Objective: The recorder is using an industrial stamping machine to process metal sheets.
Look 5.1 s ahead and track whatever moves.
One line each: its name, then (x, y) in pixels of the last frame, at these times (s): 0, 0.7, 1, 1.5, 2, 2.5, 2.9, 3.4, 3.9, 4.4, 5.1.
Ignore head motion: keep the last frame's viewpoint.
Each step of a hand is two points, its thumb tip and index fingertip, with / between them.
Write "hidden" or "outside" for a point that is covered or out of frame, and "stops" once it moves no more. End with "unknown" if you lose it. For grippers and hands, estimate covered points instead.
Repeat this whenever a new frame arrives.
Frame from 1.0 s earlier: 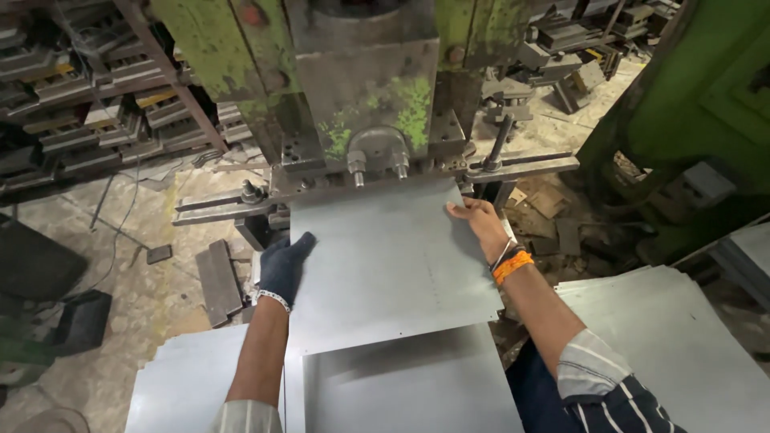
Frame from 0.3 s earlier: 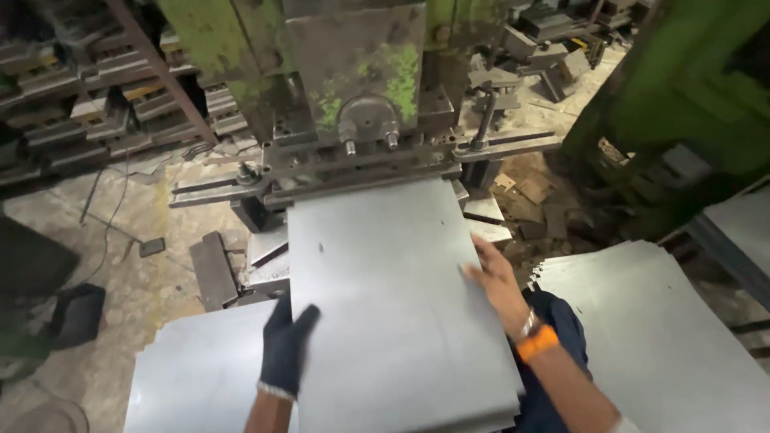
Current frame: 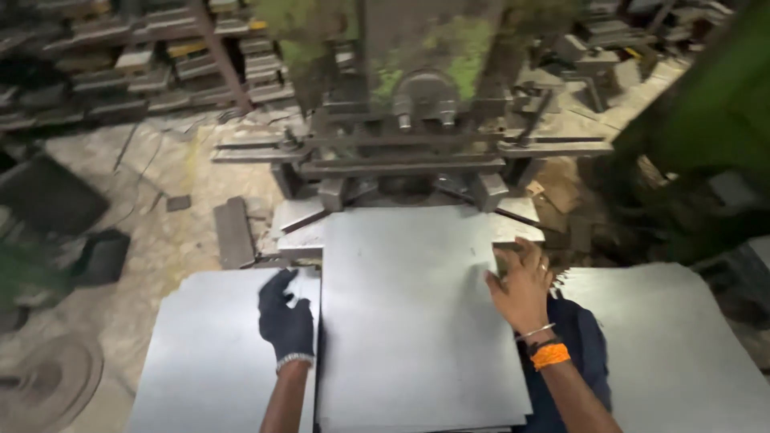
grey metal sheet: (223, 361) (206, 385) (241, 341) (424, 252) (435, 235) (425, 220) (429, 218) (420, 219) (416, 220) (419, 295) (417, 313)
grey metal sheet: hidden hidden hidden (231, 345) (231, 345) (231, 345) (231, 345) (231, 345) (231, 345) (231, 345) (217, 398)
left hand: (301, 311)/(299, 278) (130, 362)/(124, 400) (145, 327)/(152, 351) (355, 274)/(350, 254) (359, 246)/(354, 236) (356, 203)/(344, 205) (359, 200)/(347, 203) (354, 199)/(345, 202) (353, 197)/(343, 197) (345, 307)/(332, 274) (163, 367)/(127, 403)
right hand: (483, 280)/(492, 255) (271, 356)/(264, 349) (326, 321)/(333, 297) (508, 240)/(507, 228) (513, 214)/(514, 201) (491, 186)/(493, 179) (495, 185)/(497, 181) (490, 189)/(494, 188) (485, 186)/(488, 183) (497, 286)/(502, 255) (284, 376)/(279, 355)

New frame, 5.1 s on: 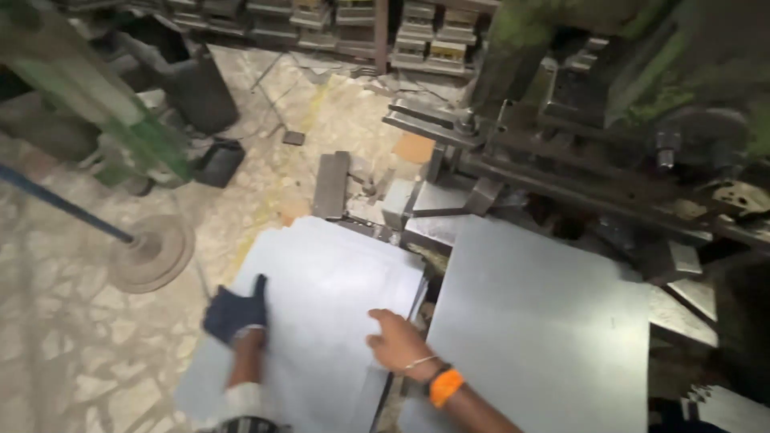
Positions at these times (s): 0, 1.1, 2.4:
grey metal sheet: (315, 331) (608, 306) (604, 245)
left hand: (273, 279)/(237, 296) (512, 281)/(497, 259) (528, 194)/(516, 199)
right hand: (380, 340)/(378, 317) (700, 319)/(701, 294) (693, 238)/(686, 235)

